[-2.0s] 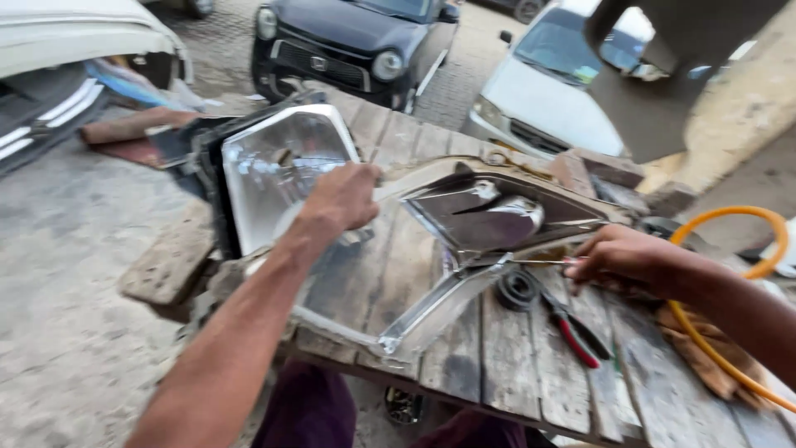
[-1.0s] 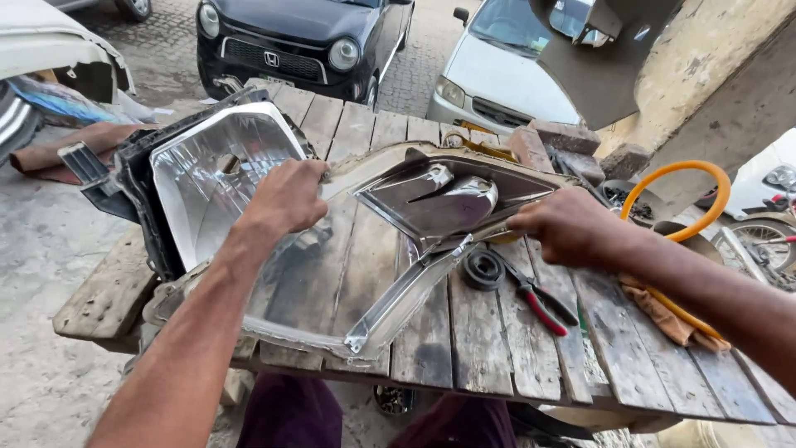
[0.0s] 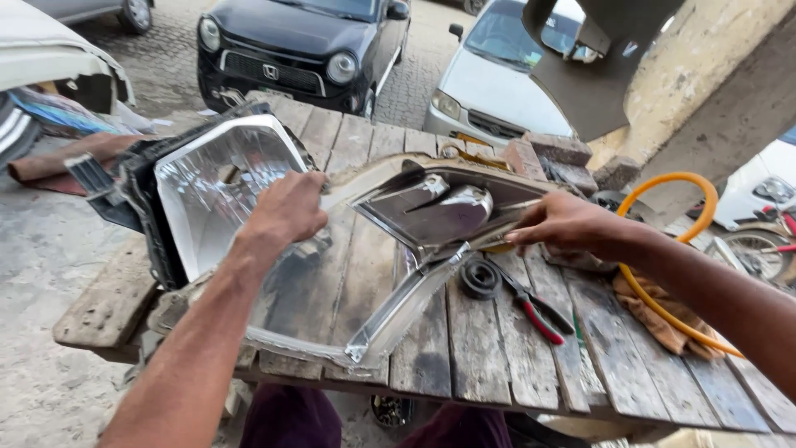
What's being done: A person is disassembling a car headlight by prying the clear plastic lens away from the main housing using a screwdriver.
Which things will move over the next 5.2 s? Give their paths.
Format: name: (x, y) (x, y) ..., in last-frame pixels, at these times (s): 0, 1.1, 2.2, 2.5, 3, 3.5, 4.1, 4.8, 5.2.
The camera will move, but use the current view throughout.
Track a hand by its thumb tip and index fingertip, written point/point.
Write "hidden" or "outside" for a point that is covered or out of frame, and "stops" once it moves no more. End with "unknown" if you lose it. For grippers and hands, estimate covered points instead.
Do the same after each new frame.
red-handled screwdriver: (507, 243) (511, 242) (519, 246) (519, 243) (523, 249) (531, 244) (522, 241) (526, 240) (520, 245)
left hand: (323, 217)/(321, 212) (315, 214)/(322, 198) (318, 215)/(323, 208) (319, 216)/(321, 211) (316, 217)/(322, 207) (321, 214)/(326, 197) (315, 219)/(321, 205) stops
right hand: (514, 238)/(519, 252) (511, 251)/(509, 246) (519, 239)/(531, 262) (519, 239)/(519, 250) (528, 245)/(532, 263) (531, 238)/(545, 259) (528, 254)/(512, 245) (528, 247)/(504, 239) (523, 260)/(519, 246)

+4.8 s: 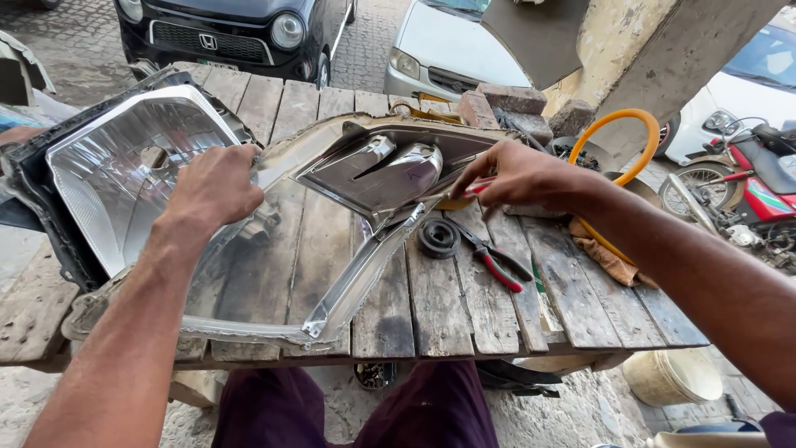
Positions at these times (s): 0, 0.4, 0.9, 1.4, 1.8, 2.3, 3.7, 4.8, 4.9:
red-handled screwdriver: (470, 190) (467, 197) (420, 197) (436, 201) (451, 204) (473, 208) (461, 199) (455, 183) (436, 188)
left hand: (262, 191)/(255, 184) (260, 189)/(256, 181) (247, 191)/(255, 171) (254, 192)/(257, 171) (256, 188)/(258, 171) (253, 190)/(257, 167) (255, 185)/(253, 155) (261, 187)/(259, 173) (260, 185)/(260, 173)
right hand: (473, 197)/(450, 191) (471, 211)/(467, 198) (419, 210)/(423, 209) (418, 204)/(419, 202) (418, 208)/(424, 207) (478, 214)/(467, 198) (466, 208)/(453, 204) (474, 209)/(473, 207) (446, 221)/(446, 218)

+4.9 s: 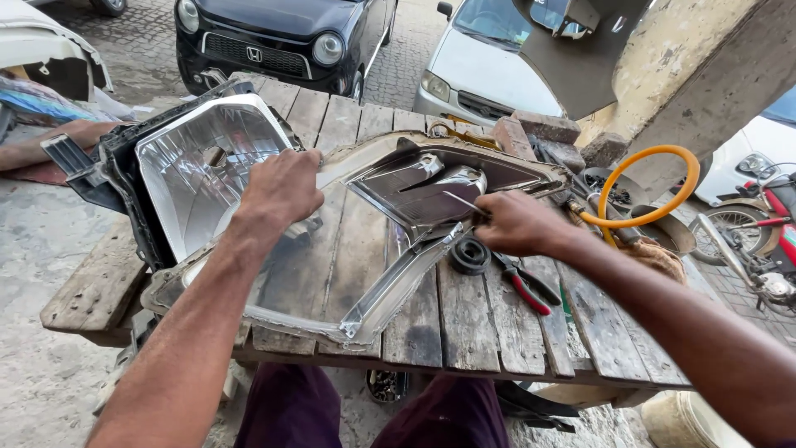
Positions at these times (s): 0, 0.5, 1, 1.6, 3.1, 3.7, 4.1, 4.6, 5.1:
clear headlight lens with chrome trim: (359, 231) (366, 229) (368, 231) (362, 202) (347, 221) (347, 230) (350, 253) (358, 281) (360, 285)
red-handled screwdriver: (476, 208) (489, 195) (504, 180) (509, 178) (495, 157) (414, 132) (398, 150) (380, 147) (335, 181)
left hand: (314, 192)/(313, 180) (312, 191)/(319, 186) (300, 190)/(324, 165) (265, 228)/(285, 183) (281, 204)/(290, 172) (291, 203)/(306, 194) (328, 177)/(309, 177) (346, 204)/(358, 180) (352, 220)/(360, 203)
right hand: (485, 239)/(483, 237) (459, 232)/(468, 233) (481, 195)/(488, 191) (487, 156)/(494, 163) (466, 170)/(469, 147) (394, 123)/(389, 119) (382, 147)/(378, 142) (366, 147)/(371, 135) (327, 186)/(333, 164)

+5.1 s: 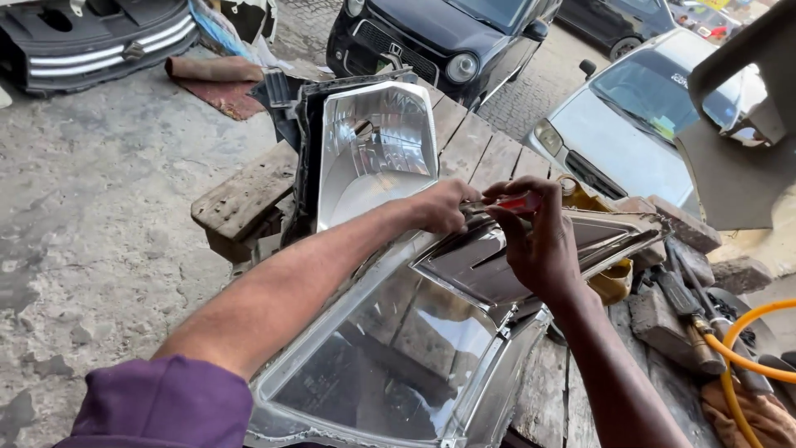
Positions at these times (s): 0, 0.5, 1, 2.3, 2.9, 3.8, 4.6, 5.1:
clear headlight lens with chrome trim: (448, 305) (448, 310) (446, 310) (465, 317) (473, 301) (472, 306) (477, 309) (486, 316)
red-handled screwdriver: (504, 205) (489, 206) (475, 209) hidden hidden hidden hidden hidden
left hand: (467, 240)/(481, 227) (468, 238)/(470, 225) (460, 233)/(474, 224) (554, 253)/(599, 262) (421, 229)/(448, 234) (399, 273)/(406, 280) (482, 216)/(467, 232) (492, 223)/(521, 220)
right hand: (491, 206)/(511, 188) (469, 207)/(488, 191) (461, 217)/(455, 169) (438, 197)/(432, 211) (437, 201)/(438, 221) (445, 209)/(452, 227) (441, 212)/(447, 227) (444, 216)/(447, 232)

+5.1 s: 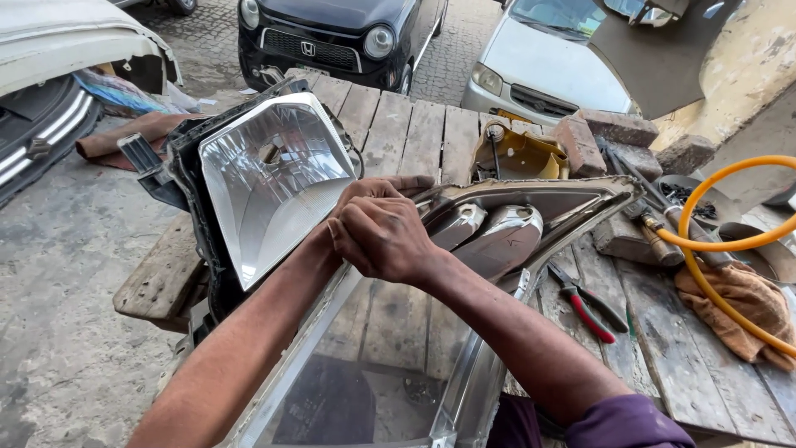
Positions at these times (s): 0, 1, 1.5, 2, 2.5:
left hand: (402, 205)/(432, 191) (338, 250)/(358, 235) (328, 272)/(345, 258) (362, 211)/(376, 201) (340, 204)/(355, 195)
right hand: (334, 225)/(349, 236) (347, 224)/(361, 230) (338, 222)/(352, 235) (338, 212)/(348, 220) (344, 222)/(360, 211)

